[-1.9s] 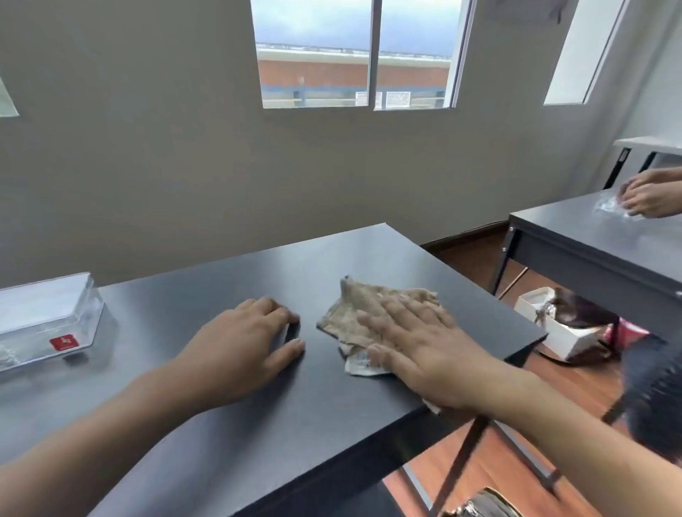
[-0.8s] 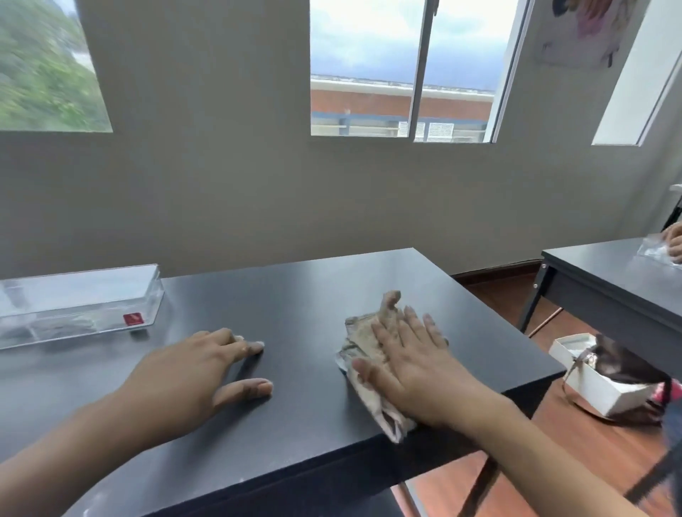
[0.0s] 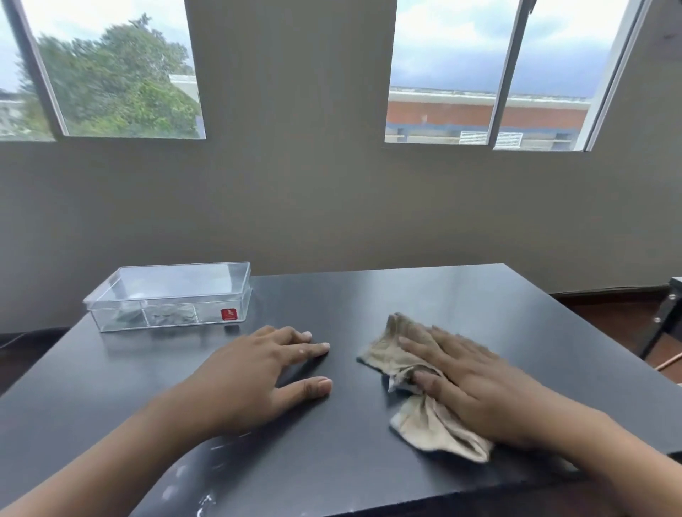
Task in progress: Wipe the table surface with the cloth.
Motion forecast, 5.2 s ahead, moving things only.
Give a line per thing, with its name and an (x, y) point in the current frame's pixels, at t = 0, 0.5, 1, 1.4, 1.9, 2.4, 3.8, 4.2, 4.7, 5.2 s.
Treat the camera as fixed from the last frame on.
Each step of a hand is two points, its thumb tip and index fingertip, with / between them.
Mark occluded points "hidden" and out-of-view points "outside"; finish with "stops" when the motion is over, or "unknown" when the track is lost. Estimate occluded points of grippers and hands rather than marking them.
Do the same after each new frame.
beige cloth: (424, 384) (393, 376) (377, 359) (342, 395) (308, 403) (209, 472) (101, 508) (120, 472) (39, 488) (344, 462)
left hand: (330, 380)/(334, 338) (290, 386)/(304, 347) (268, 387)/(285, 360) (225, 400)/(248, 381) (184, 411)/(207, 395) (66, 412)/(98, 389) (41, 414)/(76, 390) (11, 436)/(49, 414) outside (139, 497)/(179, 428)
right hand: (421, 373)/(402, 333) (390, 362)/(375, 325) (376, 352)/(367, 316) (339, 380)/(327, 335) (293, 387)/(300, 339) (180, 451)/(206, 411) outside/(84, 445) (84, 464)/(96, 401) outside/(9, 418) (339, 450)/(330, 383)

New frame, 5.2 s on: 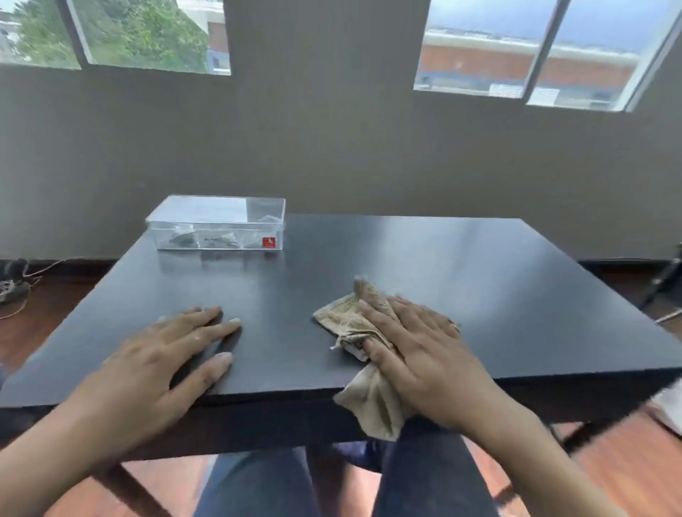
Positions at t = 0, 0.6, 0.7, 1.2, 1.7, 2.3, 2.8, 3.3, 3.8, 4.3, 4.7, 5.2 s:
beige cloth: (373, 352) (572, 333) (528, 340) (494, 257) (377, 247) (483, 310) (454, 239) (363, 290) (380, 329) (380, 323) (480, 321) (604, 289)
left hand: (220, 360)/(239, 322) (371, 328)/(383, 297) (370, 330)/(384, 295) (347, 331)/(356, 299) (345, 328)/(348, 306) (340, 328)/(347, 308) (342, 323)/(344, 302) (332, 310)/(337, 295) (348, 328)/(349, 313) (362, 294)/(354, 251) (431, 303)/(432, 252) (579, 278)/(554, 270)
right hand: (372, 340)/(361, 297) (562, 315)/(567, 291) (523, 321)/(521, 290) (485, 251)/(489, 236) (368, 244)/(368, 226) (479, 304)/(462, 278) (444, 226)/(469, 223) (351, 286)/(347, 257) (411, 293)/(408, 269) (419, 287)/(421, 285) (511, 244)/(511, 237) outside

